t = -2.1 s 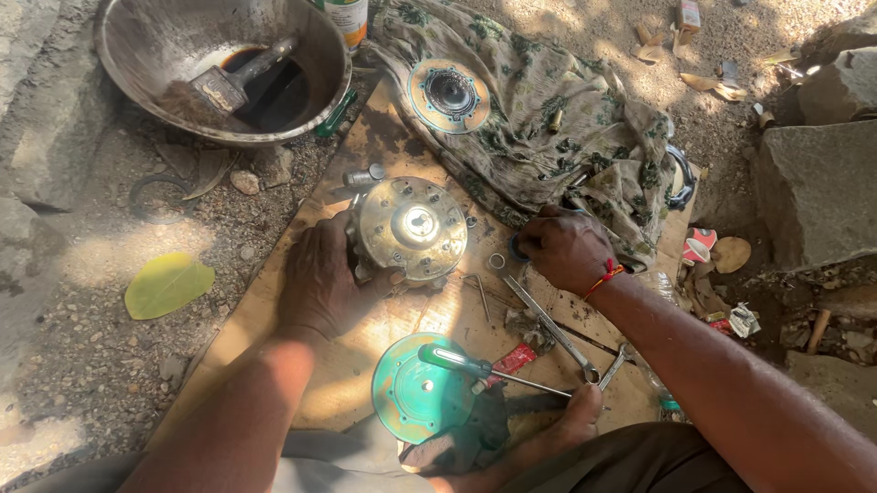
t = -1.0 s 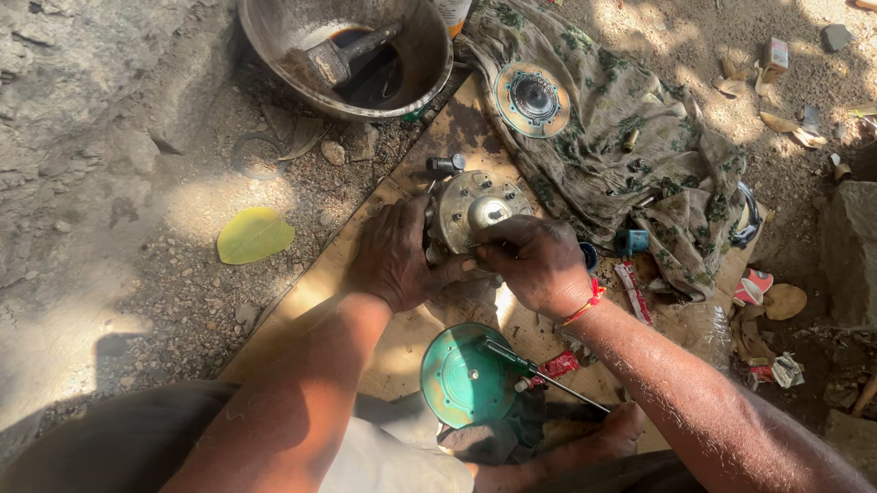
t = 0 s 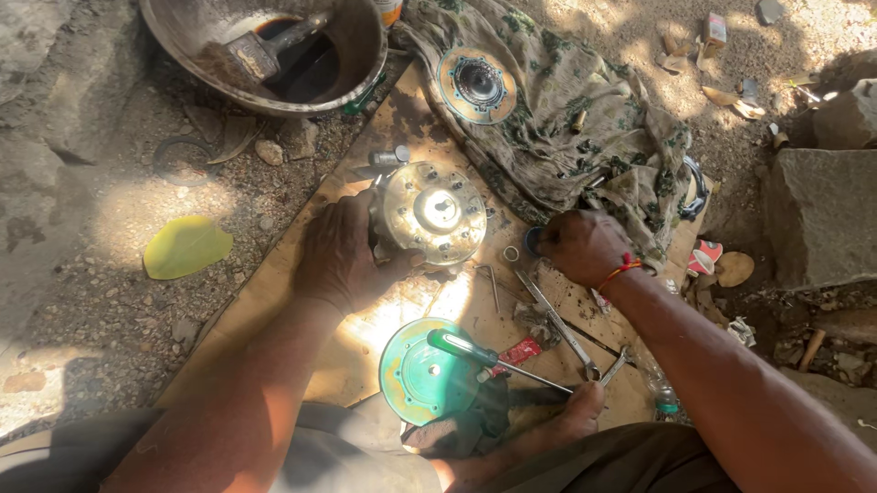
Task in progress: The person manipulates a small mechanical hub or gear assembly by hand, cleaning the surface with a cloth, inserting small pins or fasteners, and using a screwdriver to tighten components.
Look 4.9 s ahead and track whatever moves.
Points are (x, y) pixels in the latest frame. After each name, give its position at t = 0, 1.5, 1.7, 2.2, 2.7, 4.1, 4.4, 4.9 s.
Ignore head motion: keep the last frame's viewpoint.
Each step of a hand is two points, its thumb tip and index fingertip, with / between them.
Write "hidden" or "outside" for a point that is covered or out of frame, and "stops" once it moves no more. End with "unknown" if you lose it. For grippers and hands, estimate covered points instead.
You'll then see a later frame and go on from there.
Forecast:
right hand: (540, 247)/(547, 244) (414, 239)/(414, 233) (412, 243)/(422, 235) (412, 246)/(426, 235) (405, 253)/(421, 238) (408, 255)/(421, 232) (408, 260)/(426, 241) (409, 257)/(428, 248)

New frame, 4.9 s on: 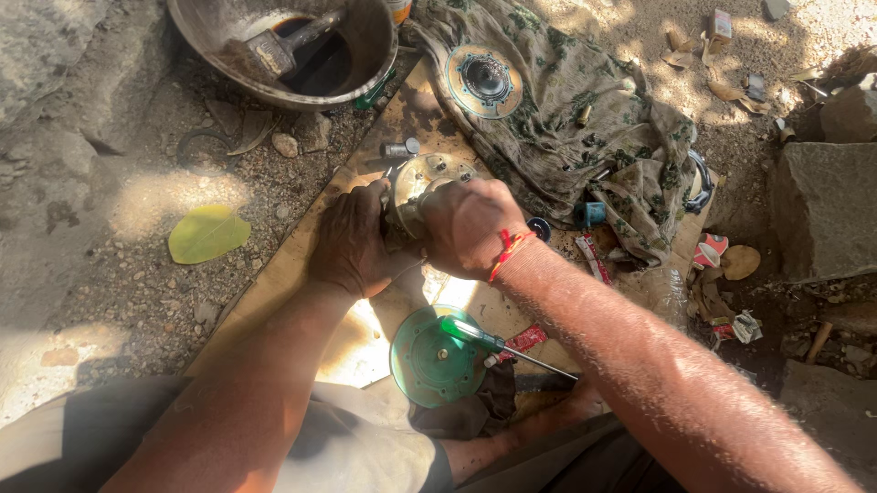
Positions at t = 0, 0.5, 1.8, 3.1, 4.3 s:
thin L-shaped hex key: (500, 287) (500, 287) (500, 287) (468, 224) (460, 230)
right hand: (423, 244)/(442, 238) (424, 245)/(436, 229) (521, 259)/(534, 258) (484, 218)/(483, 213) (474, 217)/(479, 191)

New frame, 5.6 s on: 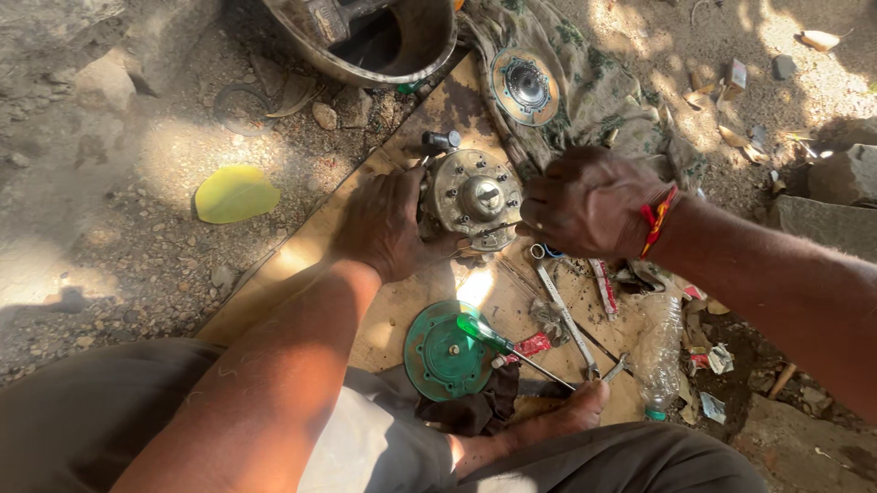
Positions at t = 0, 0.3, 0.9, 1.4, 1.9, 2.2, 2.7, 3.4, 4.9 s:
right hand: (535, 220)/(555, 211) (499, 230)/(541, 233) (533, 233)/(549, 215) (514, 232)/(537, 223) (512, 219)/(542, 213) (501, 248)/(528, 231) (515, 220)/(536, 198) (499, 196)/(524, 222) (525, 227)/(550, 211)

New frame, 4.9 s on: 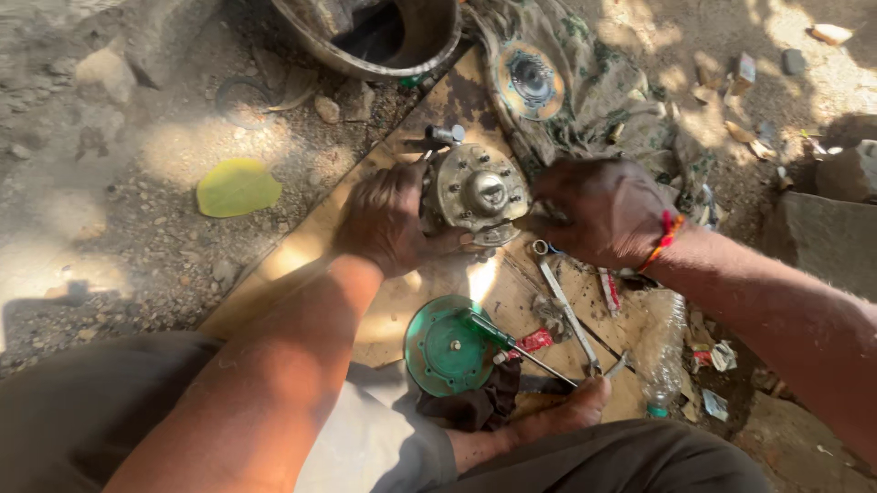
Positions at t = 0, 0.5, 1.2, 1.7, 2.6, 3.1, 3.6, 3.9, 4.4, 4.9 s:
thin L-shaped hex key: (510, 222) (500, 224) (489, 226) (490, 201) (492, 157) stops
left hand: (467, 243)/(421, 159) (466, 243)/(426, 159) (472, 243)/(425, 168) (465, 246)/(423, 167) (467, 242)/(419, 183) (472, 248)/(418, 166) (477, 246)/(422, 161) (475, 246)/(423, 164) (473, 244)/(418, 171) (474, 250)/(422, 173)
right hand: (529, 224)/(554, 208) (540, 237)/(549, 236) (502, 216)/(539, 231) (527, 164)/(549, 180) (516, 134)/(527, 146) (506, 137)/(524, 148) (498, 108)/(538, 142) (508, 126)/(547, 145) (517, 137)/(555, 159) (507, 143)/(538, 144)

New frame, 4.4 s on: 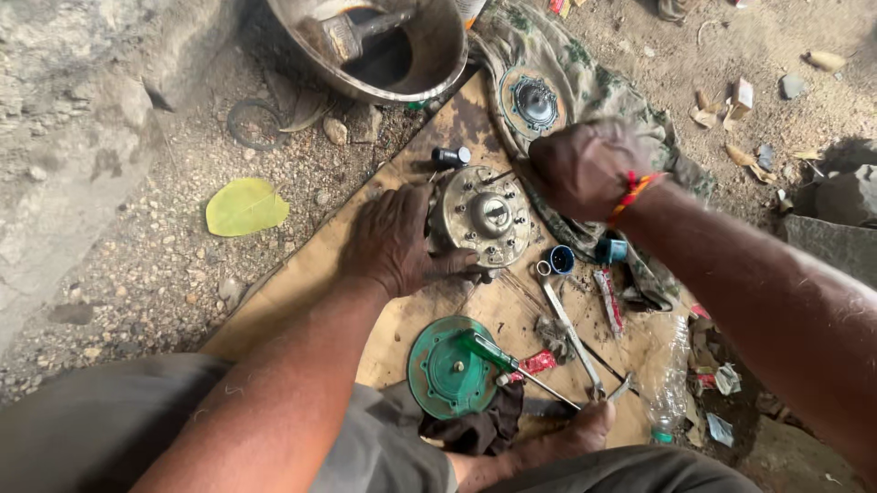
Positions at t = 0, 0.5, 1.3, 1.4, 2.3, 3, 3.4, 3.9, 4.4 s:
right hand: (520, 162)/(557, 183) (510, 169)/(541, 169) (516, 197)/(530, 175) (515, 184)/(532, 171) (513, 192)/(531, 173) (512, 170)/(551, 187) (518, 189)/(531, 165) (522, 164)/(547, 155) (521, 164)/(523, 161)

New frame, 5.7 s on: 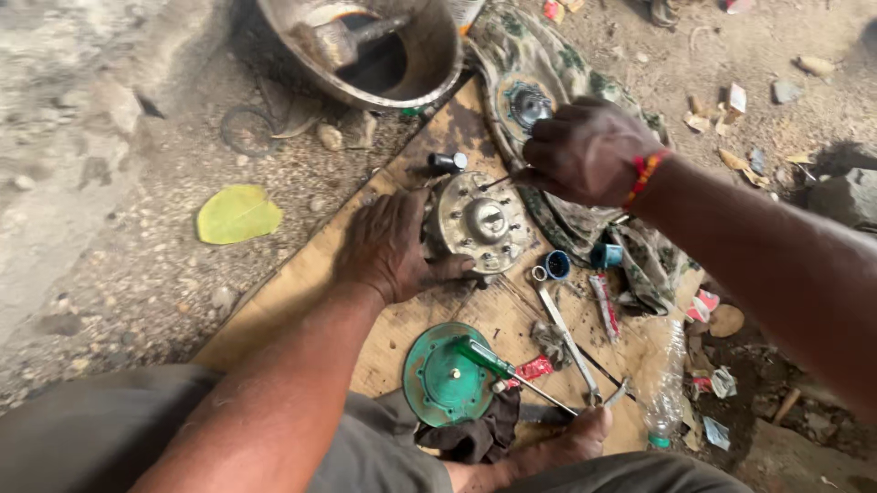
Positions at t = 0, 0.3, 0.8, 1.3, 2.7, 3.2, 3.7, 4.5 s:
thin L-shaped hex key: (497, 181) (495, 180) (500, 205) (506, 238) (503, 219) (502, 216) (493, 218) hidden
right hand: (521, 179)/(544, 161) (523, 180)/(549, 190) (518, 154)/(542, 176) (505, 247)/(523, 248) (479, 228)/(517, 232) (497, 230)/(528, 227) (493, 204)/(513, 232) (483, 225)/(516, 241)

